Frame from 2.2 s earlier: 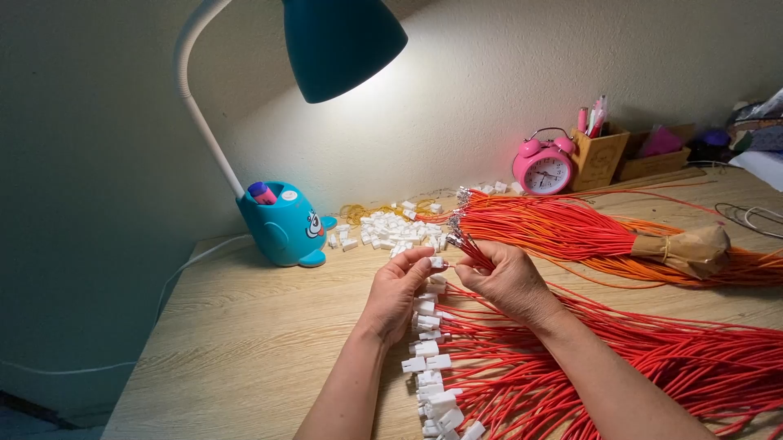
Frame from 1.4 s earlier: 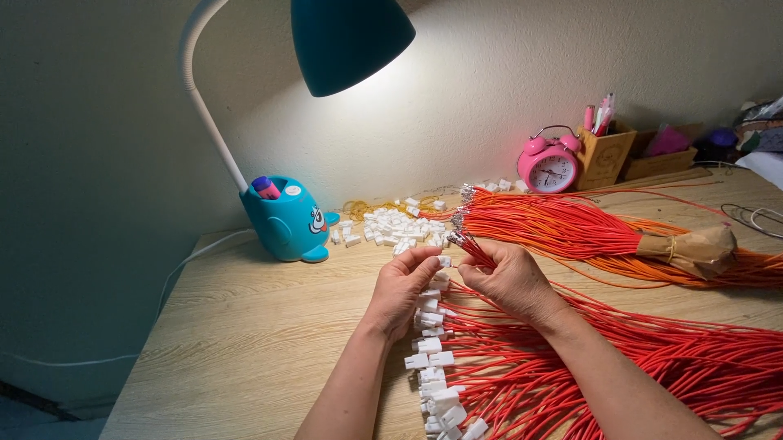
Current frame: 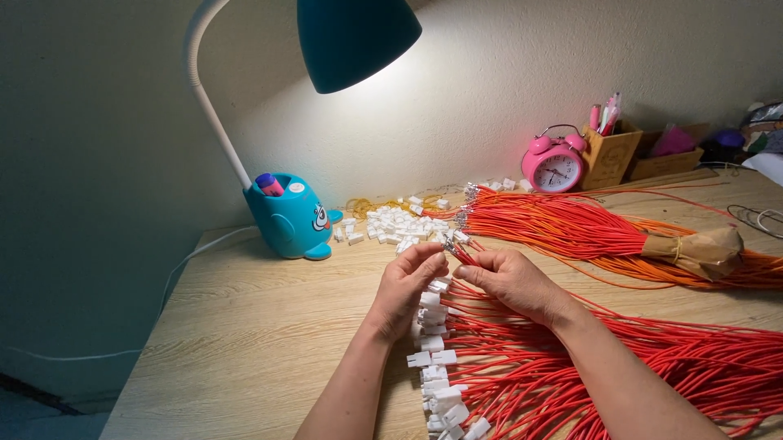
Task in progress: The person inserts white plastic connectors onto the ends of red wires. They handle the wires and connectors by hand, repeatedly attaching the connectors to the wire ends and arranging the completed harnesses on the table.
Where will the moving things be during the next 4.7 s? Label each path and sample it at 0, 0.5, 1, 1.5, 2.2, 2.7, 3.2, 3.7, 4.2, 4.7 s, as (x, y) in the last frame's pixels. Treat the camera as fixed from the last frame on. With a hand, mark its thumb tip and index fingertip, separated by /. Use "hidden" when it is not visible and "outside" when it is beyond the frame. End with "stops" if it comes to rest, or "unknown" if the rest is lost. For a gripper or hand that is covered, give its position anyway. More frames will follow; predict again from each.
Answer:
small bunch of red wires: (465, 255) (468, 257) (476, 251) (484, 238) (481, 251) (482, 251) (484, 251) (481, 253) (482, 252) (474, 248)
white plastic connector: hidden hidden hidden hidden (419, 255) (433, 259) (436, 258) (440, 260) (448, 260) (450, 262)
left hand: (444, 257)/(444, 245) (445, 255)/(441, 250) (398, 241)/(397, 234) (431, 247)/(439, 251) (418, 255)/(424, 240) (431, 259)/(434, 245) (432, 259)/(436, 246) (440, 261)/(440, 245) (449, 260)/(446, 247) (454, 264)/(452, 251)
right hand: (454, 273)/(458, 285) (454, 274)/(456, 280) (464, 262)/(459, 260) (471, 247)/(471, 255) (464, 260)/(461, 258) (464, 265)/(462, 264) (465, 266)/(467, 269) (466, 267)/(464, 269) (466, 264)/(466, 267) (457, 259)/(464, 272)

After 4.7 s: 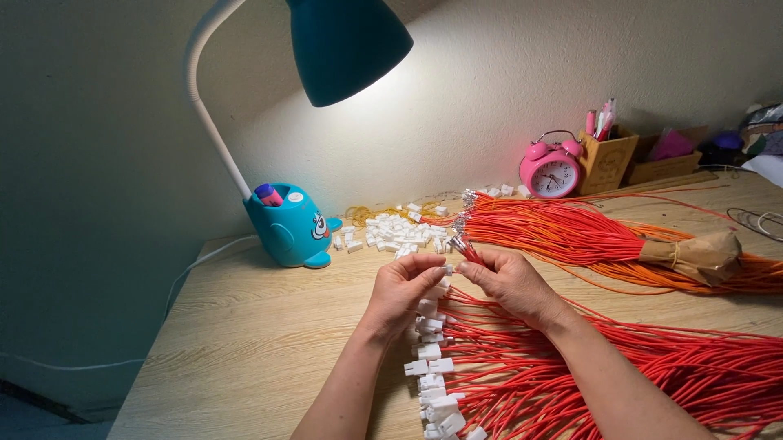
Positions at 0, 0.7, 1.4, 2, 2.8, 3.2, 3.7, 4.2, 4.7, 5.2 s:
white plastic connector: hidden hidden (403, 257) (404, 254) (424, 256) (432, 261) (432, 262) (431, 263) (433, 264) (437, 263)
left hand: (452, 271)/(449, 258) (446, 257)/(445, 255) (382, 251)/(383, 244) (408, 262)/(398, 255) (421, 257)/(424, 246) (427, 263)/(435, 249) (424, 260)/(435, 249) (423, 260)/(436, 250) (425, 260)/(438, 251) (434, 257)/(444, 249)

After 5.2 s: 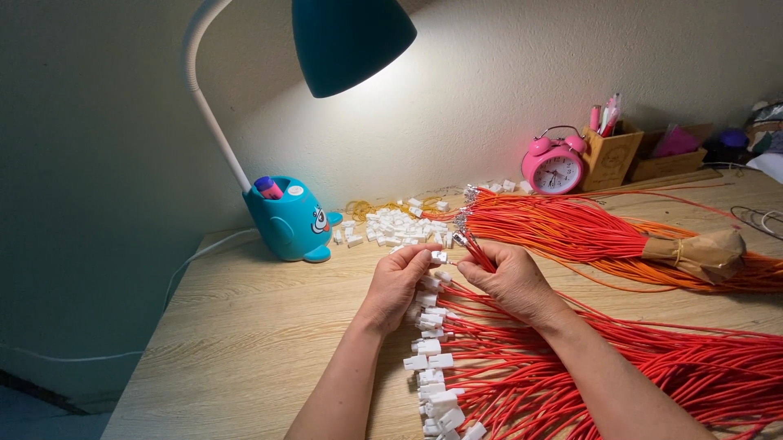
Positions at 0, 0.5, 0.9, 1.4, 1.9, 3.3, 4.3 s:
left hand: (434, 251)/(445, 243) (437, 249)/(447, 240) (437, 247)/(448, 241) (438, 248)/(446, 241) (435, 248)/(443, 243) (450, 265)/(452, 252) (452, 268)/(451, 253)

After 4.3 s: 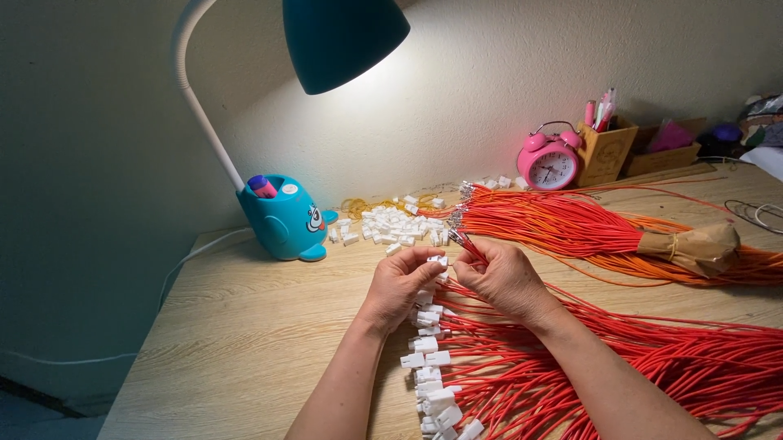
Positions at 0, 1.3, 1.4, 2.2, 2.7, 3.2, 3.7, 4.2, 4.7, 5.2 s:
white plastic connector: (439, 262) (438, 260) (440, 261) (442, 261) (441, 263) (440, 289) (442, 274) (441, 275) (462, 329) (460, 351)
left hand: (448, 266)/(447, 251) (440, 261)/(444, 249) (442, 262)/(446, 251) (445, 264)/(447, 253) (444, 264)/(446, 253) (444, 275)/(447, 279) (445, 251)/(447, 248) (444, 256)/(449, 253) (446, 260)/(453, 279) (408, 257)/(415, 249)

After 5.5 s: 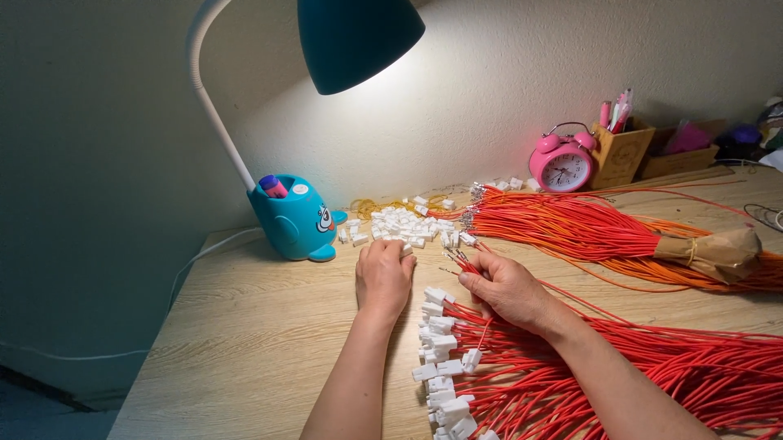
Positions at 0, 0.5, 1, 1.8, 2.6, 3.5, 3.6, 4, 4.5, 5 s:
small bunch of red wires: (467, 266) (473, 253) (483, 251) stops
white plastic connector: (406, 248) (438, 251) (438, 251) (439, 255) (439, 256) (441, 259) (441, 259) (449, 260) stops
left hand: (413, 260)/(403, 249) (445, 260)/(436, 247) (432, 255)/(432, 243) (432, 257)/(436, 242) (431, 257)/(437, 243) (434, 260)/(440, 245) (434, 260)/(440, 246) (448, 264)/(450, 245) stops
right hand: (462, 279)/(463, 283) (469, 266)/(471, 272) (470, 259)/(472, 263) (470, 264)/(472, 262) (472, 265)/(473, 263) (471, 271)/(471, 267) stops

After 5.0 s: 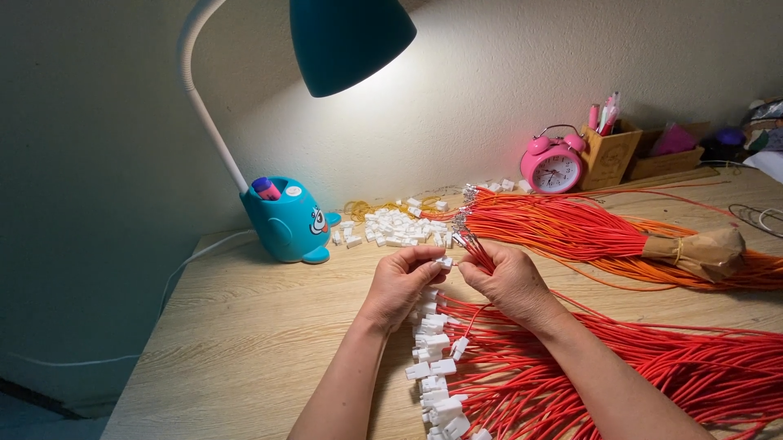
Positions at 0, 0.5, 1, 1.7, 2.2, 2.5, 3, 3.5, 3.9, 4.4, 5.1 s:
small bunch of red wires: (480, 255) (477, 255) (476, 254) (474, 254) (473, 254) (471, 258) (470, 258) (467, 255) (464, 260) (476, 249) (492, 240)
white plastic connector: (444, 262) (444, 262) (445, 262) (442, 265) (444, 266) (444, 267) (445, 268) (438, 286) (438, 286) (438, 286) hidden
left hand: (442, 265)/(445, 247) (444, 265)/(445, 249) (446, 265)/(446, 248) (451, 272)/(448, 250) (450, 271)/(447, 253) (451, 273)/(447, 255) (453, 273)/(452, 254) (451, 278)/(453, 258) (453, 257)/(451, 256) (413, 239)/(415, 238) (463, 238)/(471, 242)
right hand: (462, 269)/(463, 270) (459, 268)/(460, 269) (460, 270)/(460, 270) (459, 270)/(456, 270) (460, 272)/(459, 272) (459, 270)/(456, 272) (464, 268)/(465, 273) (456, 268)/(460, 276) (454, 276)/(451, 275) (468, 260)/(472, 274) (479, 247)/(483, 267)

